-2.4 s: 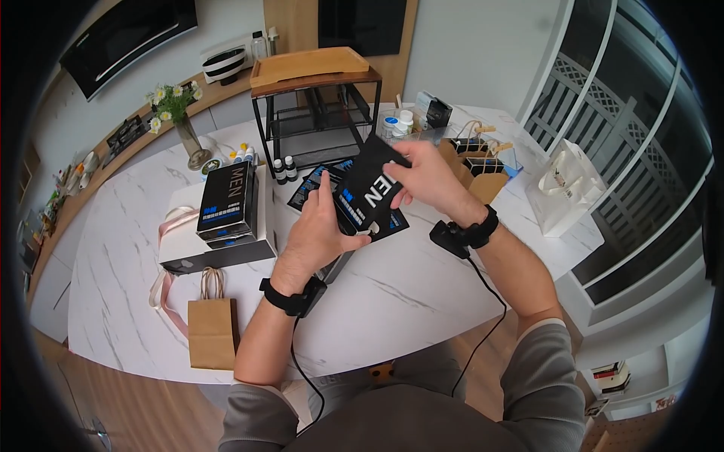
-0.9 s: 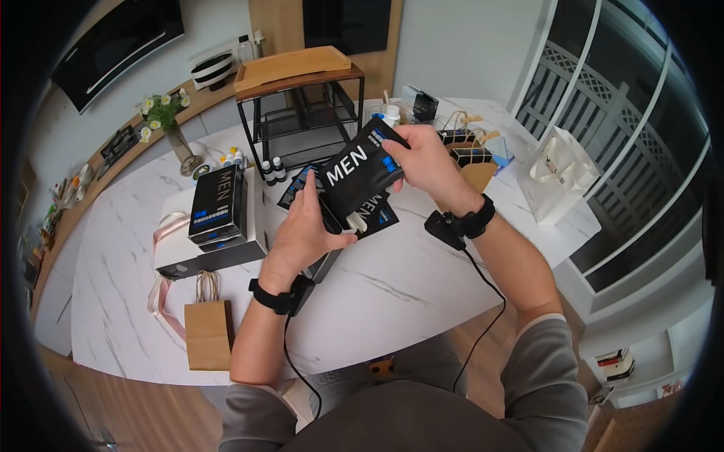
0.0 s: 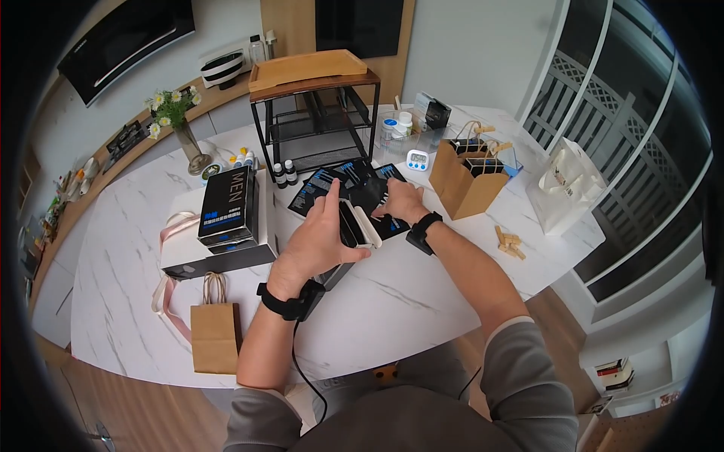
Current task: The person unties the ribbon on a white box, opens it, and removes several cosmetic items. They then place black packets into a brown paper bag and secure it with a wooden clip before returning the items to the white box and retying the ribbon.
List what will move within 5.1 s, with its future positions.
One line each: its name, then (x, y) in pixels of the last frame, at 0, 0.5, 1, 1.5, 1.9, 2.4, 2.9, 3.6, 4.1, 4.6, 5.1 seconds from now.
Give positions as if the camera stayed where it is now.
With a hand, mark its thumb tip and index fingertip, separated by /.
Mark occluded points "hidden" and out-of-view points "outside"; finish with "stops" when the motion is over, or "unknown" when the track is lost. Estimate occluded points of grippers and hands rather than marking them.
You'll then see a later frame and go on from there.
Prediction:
black MEN packet: (371, 194) (383, 157) (372, 182) hidden hidden hidden hidden hidden hidden hidden hidden
black MEN packet: hidden hidden hidden (372, 200) (371, 199) (390, 165) (373, 188) hidden hidden hidden hidden
black MEN packet: (390, 226) (390, 226) (390, 226) (390, 226) (390, 226) (390, 226) (390, 226) (379, 211) (405, 173) (389, 201) hidden
left hand: (367, 258)/(333, 181) (369, 251)/(325, 176) (366, 247)/(322, 174) (367, 252)/(340, 181) (365, 258)/(350, 201) (368, 256)/(338, 182) (370, 253)/(332, 177) (367, 256)/(333, 180) (370, 254)/(336, 179) stops
right hand: (376, 218)/(390, 193) (404, 153)/(402, 144) (393, 174)/(388, 163) (369, 162)/(370, 161) (366, 218)/(377, 176) (402, 160)/(405, 155) (391, 177)/(386, 173) (385, 241)/(393, 201) (414, 186)/(413, 168) (409, 208)/(396, 188) (375, 172)/(372, 163)

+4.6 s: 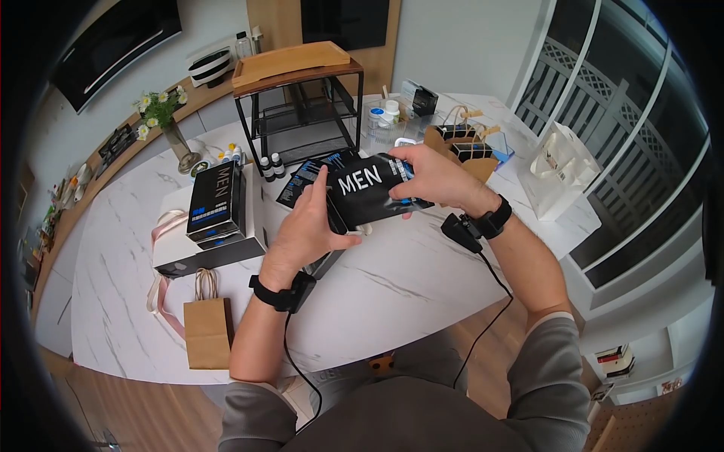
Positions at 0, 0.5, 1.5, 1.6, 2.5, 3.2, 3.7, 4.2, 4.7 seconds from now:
black MEN box: (331, 243) (339, 224) (348, 211) (351, 212) (349, 217) (348, 215) (339, 218) (341, 202) (335, 194)
left hand: (357, 244)/(322, 167) (356, 245)/(324, 171) (362, 235)/(331, 164) (364, 238)/(336, 164) (372, 240)/(336, 177) (370, 244)/(338, 173) (330, 226)/(321, 197) (340, 214)/(337, 191) (336, 231)/(333, 203)
right hand: (392, 195)/(379, 175) (356, 159)/(354, 151) (353, 178)/(345, 168) (350, 181)/(342, 172) (340, 202)/(344, 181) (340, 189)/(346, 178) (352, 229)/(350, 204) (358, 206)/(345, 189) (366, 186)/(345, 172)

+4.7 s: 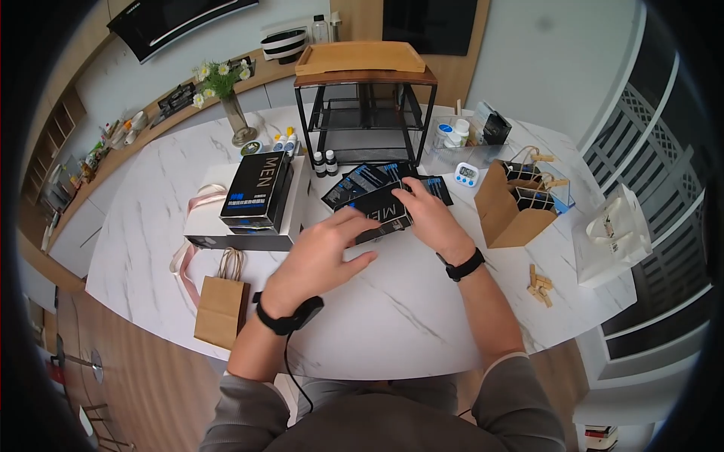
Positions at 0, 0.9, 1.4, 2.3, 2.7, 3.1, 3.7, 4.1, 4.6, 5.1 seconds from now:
black MEN box: (379, 215) (363, 227) (361, 234) stops
brown paper bag: (222, 311) (227, 316) (232, 300) (375, 164) (373, 164) (381, 177) (385, 204) (411, 213) (396, 231) (411, 222)
left hand: (368, 258)/(373, 228) (238, 326)/(195, 286) (255, 332)/(185, 261) (375, 198)/(328, 135) (325, 156)/(329, 154) (333, 164)/(331, 171) (379, 194)/(372, 195) (378, 196)/(361, 148) (345, 192)/(376, 162) (366, 197)/(382, 165)
right hand: (415, 210)/(397, 191) (387, 231)/(402, 208) (362, 260)/(358, 221) (400, 218)/(402, 187) (418, 188)/(420, 195) (448, 184)/(446, 175) (400, 228)/(386, 207) (388, 229)/(387, 192) (387, 230)/(387, 195) (384, 233)/(381, 198)

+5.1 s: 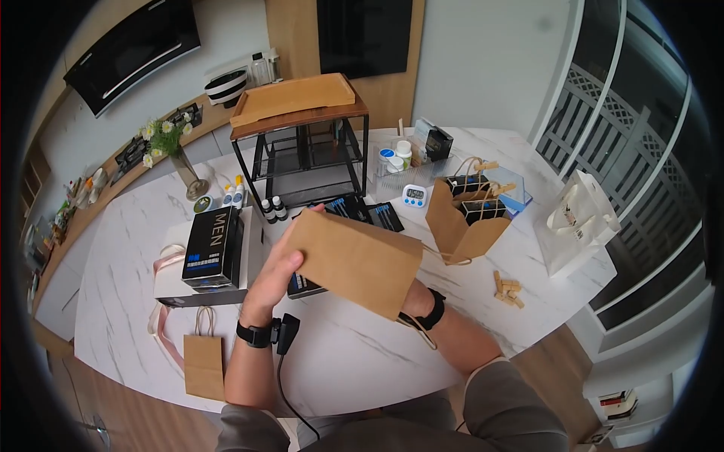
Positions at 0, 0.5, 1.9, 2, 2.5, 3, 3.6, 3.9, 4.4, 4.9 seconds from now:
black MEN box: (303, 285) (303, 285) (303, 285) (303, 285) (303, 285) (320, 272) (346, 246) (421, 226) (498, 301) (438, 340)
brown paper bag: (354, 262) (342, 257) (375, 323) (373, 330) (384, 338) (373, 340) (373, 340) (373, 340) (370, 342) (376, 344)
left hand: (299, 252)/(318, 211) (283, 239)/(310, 213) (342, 369)/(359, 325) (340, 367)/(354, 336) (342, 365)/(349, 348) (287, 283)/(279, 253) (310, 267)/(296, 219) (322, 291)/(333, 286) (355, 336)/(349, 319) (366, 366)/(357, 312)
right hand: (330, 277)/(321, 245) (332, 272)/(324, 240) (401, 343)/(418, 338) (399, 352)/(414, 344) (375, 261)/(369, 234) (347, 283)/(349, 244) (388, 234)/(383, 238) (469, 219)/(458, 220) (547, 283)/(537, 267) (499, 310)/(496, 281)

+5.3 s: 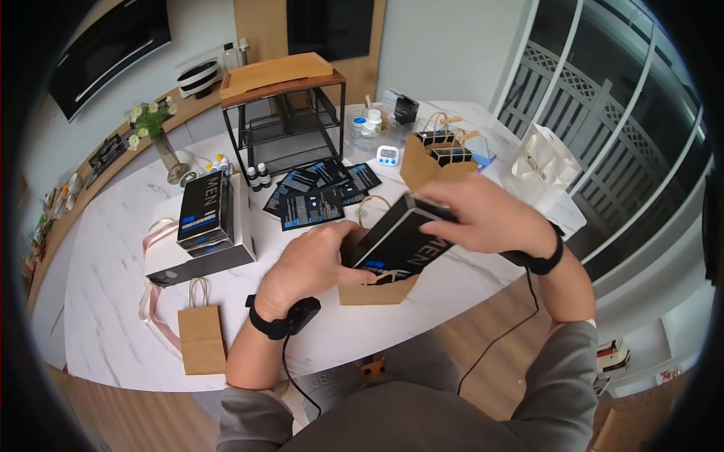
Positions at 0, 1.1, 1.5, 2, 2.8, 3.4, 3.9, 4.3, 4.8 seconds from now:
black MEN box: (398, 240) (386, 256) (348, 250) (345, 250) (341, 257) (343, 258) (343, 260) (345, 258) (341, 249)
brown paper bag: (376, 285) (376, 279) (343, 276) stops
wooden clip: hidden hidden (487, 204) (381, 224) (361, 235) (357, 238) (354, 239) (354, 237) (359, 231)
left hand: (373, 282)/(358, 242) (377, 244)/(376, 230) (343, 228)/(345, 216) (338, 232)/(340, 221) (331, 232)/(340, 222) (331, 233)/(340, 226) (332, 236)/(341, 228) (333, 234)/(341, 227) (324, 272)/(323, 208)
right hand: (429, 231)/(417, 207) (498, 242)/(500, 237) (496, 214)/(497, 209) (396, 233)/(390, 225) (385, 236)/(389, 236) (377, 241)/(385, 237) (377, 239)/(382, 238) (373, 241)/(380, 238) (373, 278)/(384, 239)

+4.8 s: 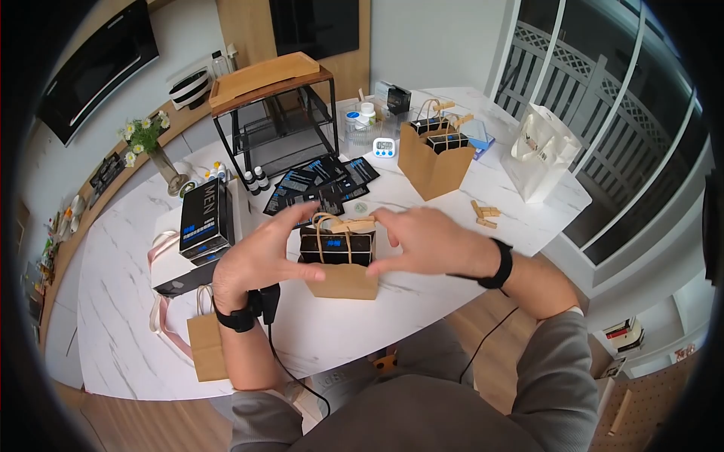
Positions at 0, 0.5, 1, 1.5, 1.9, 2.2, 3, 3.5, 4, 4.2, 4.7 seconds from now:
black MEN box: (337, 246) (390, 229) (448, 194) (463, 160) (470, 160) stops
black MEN box: (205, 217) (205, 217) (205, 217) (205, 217) (205, 217) (205, 217) (205, 217) (210, 214) (342, 178) (375, 178) (351, 203)
brown paper bag: (342, 275) (395, 256) (448, 215) (463, 185) (469, 184) (468, 185) (463, 187) stops
wooden clip: (354, 226) (411, 200) (461, 168) (473, 135) (481, 136) stops
left hand: (322, 271)/(317, 206) (376, 259)/(364, 202) (430, 234)/(410, 207) (449, 201)/(425, 171) (456, 200)/(422, 162) (450, 207)/(419, 168) (222, 292)/(197, 273) (218, 230)/(186, 222) (337, 242)/(298, 168) (372, 231)/(338, 163) (330, 211)/(327, 179)
right hand: (371, 273)/(381, 232) (420, 256)/(415, 207) (481, 230)/(475, 201) (482, 234)/(479, 208) (484, 234)/(483, 205) (486, 231)/(488, 200) (365, 227)/(360, 221) (365, 235)/(362, 233) (371, 244)/(368, 201) (378, 212)/(386, 185) (372, 222)/(374, 190)

